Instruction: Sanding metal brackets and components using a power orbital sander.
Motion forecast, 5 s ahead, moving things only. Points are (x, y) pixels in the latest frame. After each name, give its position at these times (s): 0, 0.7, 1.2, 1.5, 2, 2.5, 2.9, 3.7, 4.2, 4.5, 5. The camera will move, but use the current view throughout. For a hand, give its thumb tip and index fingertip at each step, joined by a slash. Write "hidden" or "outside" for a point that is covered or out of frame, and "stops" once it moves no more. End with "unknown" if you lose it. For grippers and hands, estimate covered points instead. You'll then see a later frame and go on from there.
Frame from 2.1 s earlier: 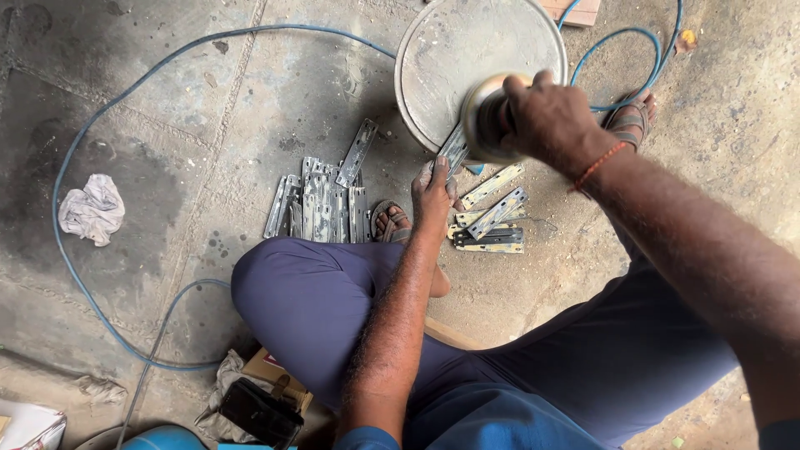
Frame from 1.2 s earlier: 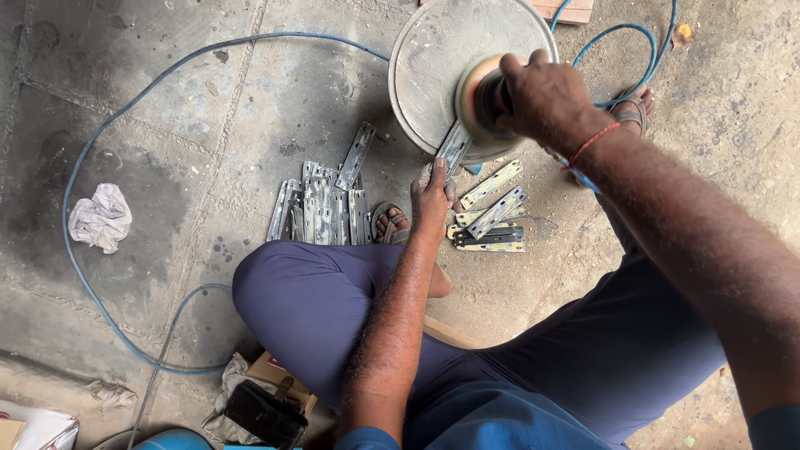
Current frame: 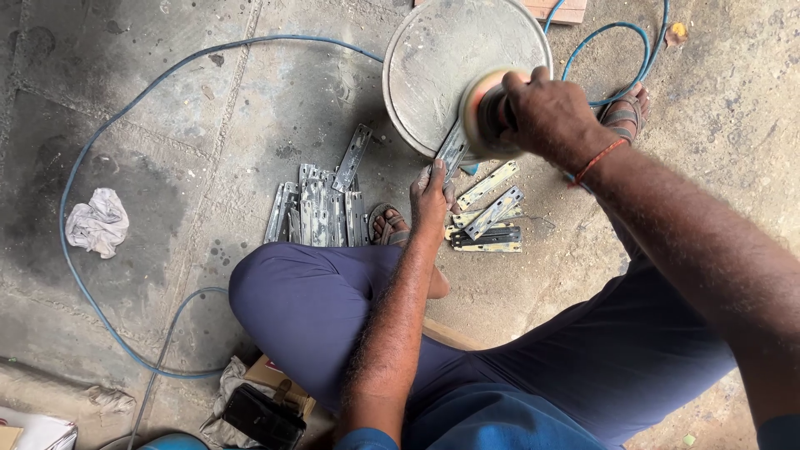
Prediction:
pneumatic orbital sander: (495, 112) (486, 123) (516, 95) (501, 100) (497, 111) (503, 102) (514, 99) (523, 92) (488, 105) (480, 103) (466, 110)
grey metal bracket: (454, 145) (449, 154) (463, 133) (457, 143) (456, 147) (456, 142) (463, 133) (447, 131) (470, 163) (460, 160) (450, 167)
left hand: (439, 160)/(454, 172) (440, 161)/(455, 174) (442, 161)/(454, 172) (442, 161)/(454, 174) (443, 162)/(458, 174) (443, 162)/(459, 174) (444, 162)/(458, 175) (458, 175)/(466, 195) (474, 186)/(476, 197) (464, 180)/(469, 185) (451, 177)/(456, 183)
right hand: (515, 139)/(516, 86) (511, 140)/(510, 93) (525, 123)/(541, 61) (518, 128)/(528, 67) (513, 134)/(518, 76) (518, 129)/(525, 72) (526, 128)/(539, 65) (532, 124)/(550, 61) (501, 133)/(510, 72) (492, 126)/(500, 65) (477, 128)/(485, 74)

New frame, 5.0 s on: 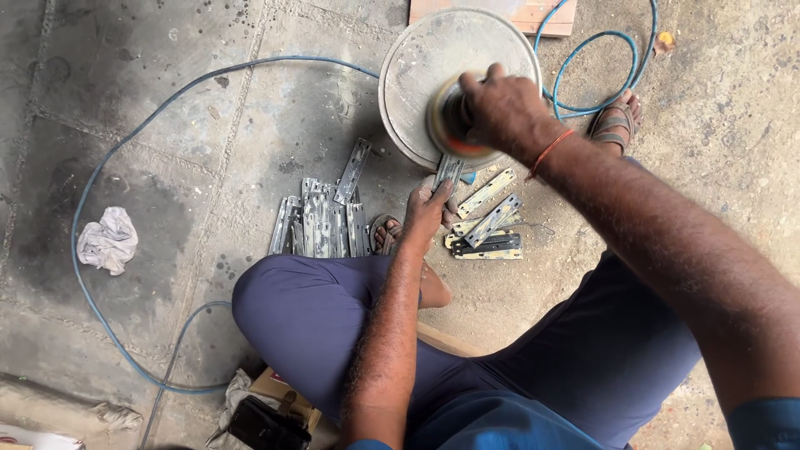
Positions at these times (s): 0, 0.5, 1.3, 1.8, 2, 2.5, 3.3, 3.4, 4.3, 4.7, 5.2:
pneumatic orbital sander: (461, 116) (464, 110) (440, 126) (440, 126) (461, 102) (460, 115) (539, 82) (549, 77) (640, 59) (664, 48) (670, 35)
grey metal bracket: (449, 171) (449, 164) (443, 177) (441, 177) (442, 162) (441, 167) (406, 142) (383, 138) hidden hidden hidden
round wooden stool: (459, 85) (459, 85) (459, 85) (459, 85) (459, 85) (459, 85) (459, 85) (459, 85) (450, 78) (466, 32) outside
left hand: (449, 181)/(455, 187) (450, 181)/(454, 189) (447, 182)/(451, 190) (446, 182)/(449, 193) (443, 183)/(446, 192) (443, 187)/(446, 196) (410, 182)/(417, 186) (395, 176)/(402, 180) (375, 122)/(375, 132) (410, 51)/(381, 59) (421, 39)/(373, 14)
right hand: (473, 133)/(478, 81) (469, 128)/(478, 72) (459, 136)/(453, 90) (457, 140)/(453, 93) (466, 121)/(471, 77) (470, 128)/(469, 82) (536, 106)/(575, 43) (547, 99)/(588, 34) (625, 95)/(696, 17) (643, 87)/(718, 12) (654, 75)/outside

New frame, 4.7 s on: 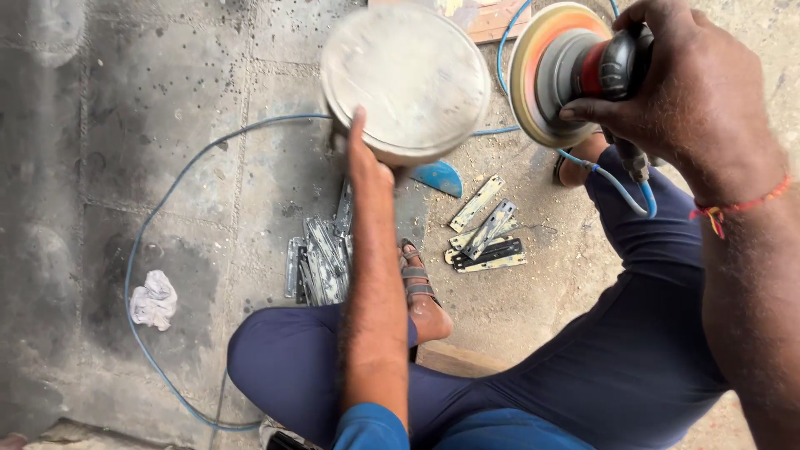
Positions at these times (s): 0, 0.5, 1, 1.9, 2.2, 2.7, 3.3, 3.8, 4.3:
pneumatic orbital sander: (585, 72) (585, 58) (580, 72) (591, 57) (577, 66) (599, 57) (662, 106) (590, 138) (618, 99)
round wooden stool: (405, 82) (348, 51) (350, 63) (425, 105) (419, 114) stops
black metal bracket with putty patches: (489, 230) (489, 230) (489, 230) (489, 230) (489, 230) (489, 230) (509, 227) (518, 198) (432, 187)
worn dark teal sanding disc: hidden hidden hidden hidden hidden hidden (583, 100) (523, 114) (567, 79)
left hand: (360, 112)/(347, 117) (385, 84)/(335, 74) (369, 82)/(324, 84) (369, 164)/(376, 149) (410, 192)/(424, 197) (502, 227)/(488, 208) (514, 268)/(509, 251) (496, 244)/(498, 208) (455, 221)/(471, 208)
right hand: (575, 116)/(632, 23) (582, 101)/(634, 5) (578, 112)/(626, 14) (596, 79)/(616, 56) (644, 101)/(613, 60) (603, 78)/(627, 58) (662, 111)/(647, 60) (605, 115)/(562, 102) (643, 65)/(597, 70)

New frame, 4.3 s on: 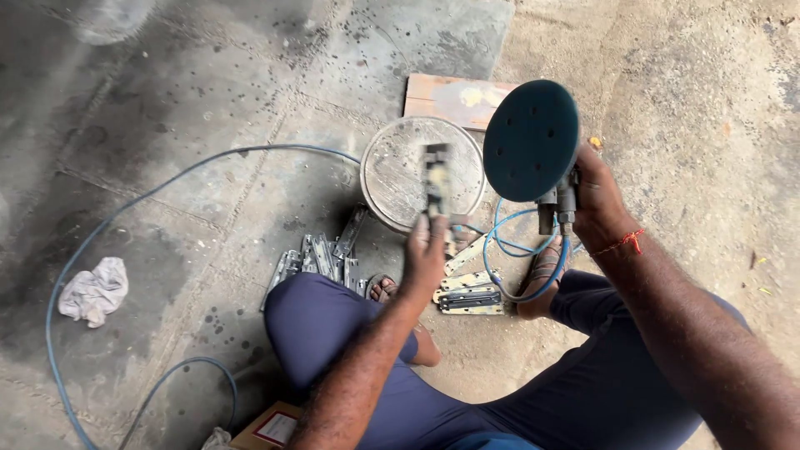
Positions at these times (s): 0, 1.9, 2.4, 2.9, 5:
pneumatic orbital sander: (556, 156) hidden hidden (458, 161) hidden
black metal bracket with putty patches: (436, 188) (387, 170) stops
worn dark teal sanding disc: (530, 140) hidden hidden (439, 154) (256, 346)
left hand: (447, 217)/(455, 216) (513, 202)/(487, 178) (483, 179)/(478, 163) (447, 202)/(430, 198) outside

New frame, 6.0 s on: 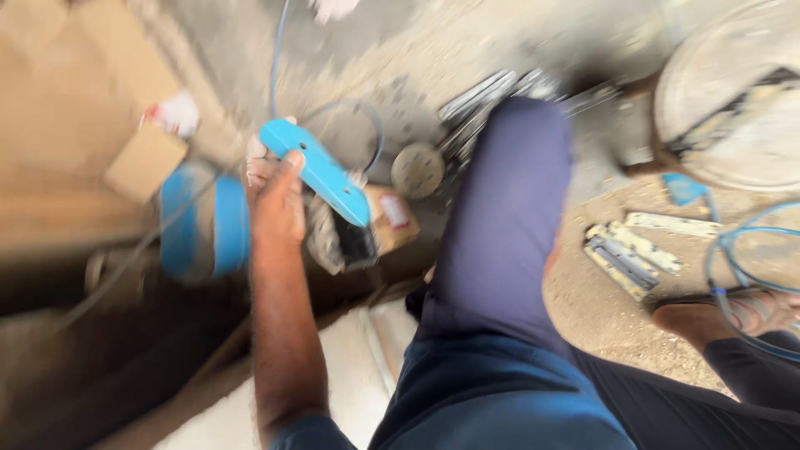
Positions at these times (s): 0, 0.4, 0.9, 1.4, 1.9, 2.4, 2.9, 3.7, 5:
pneumatic orbital sander: hidden outside outside outside outside (772, 284) (756, 265) (761, 266) (746, 234)
bright blue sanding disc: (315, 171) outside outside outside (775, 319) outside outside outside outside
left hand: (303, 159)/(285, 126) outside outside outside outside (722, 318)/(753, 267) (728, 304)/(759, 251) (732, 302)/(769, 234) (753, 306)/(795, 223)
right hand: outside outside outside outside outside/(780, 287) outside outside outside outside

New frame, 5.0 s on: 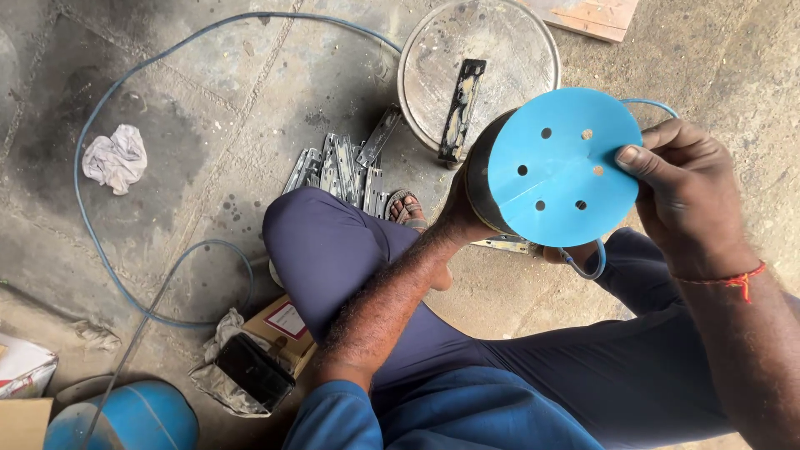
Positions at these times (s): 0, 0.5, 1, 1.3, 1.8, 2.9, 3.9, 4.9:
pneumatic orbital sander: (494, 175) (513, 187) (517, 189) (517, 188) (528, 186) (530, 180) (536, 197) (528, 168)
bright blue sanding disc: (565, 167) (543, 173) (541, 173) (539, 172) (538, 174) (525, 171) (511, 160) hidden
left hand: (534, 226)/(515, 148) (535, 222)/(507, 138) (533, 221)/(508, 145) (533, 223)/(507, 144) (528, 216)/(507, 152) (525, 218)/(514, 170) (512, 207)/(513, 174) (459, 142)/(515, 134)
right hand: (628, 152)/(635, 154) (601, 157)/(608, 157) (599, 157)/(606, 156) (597, 157)/(602, 154) (599, 157)/(607, 154) (580, 177)/(667, 105) (555, 166)/(532, 186) (522, 194)/(573, 140)

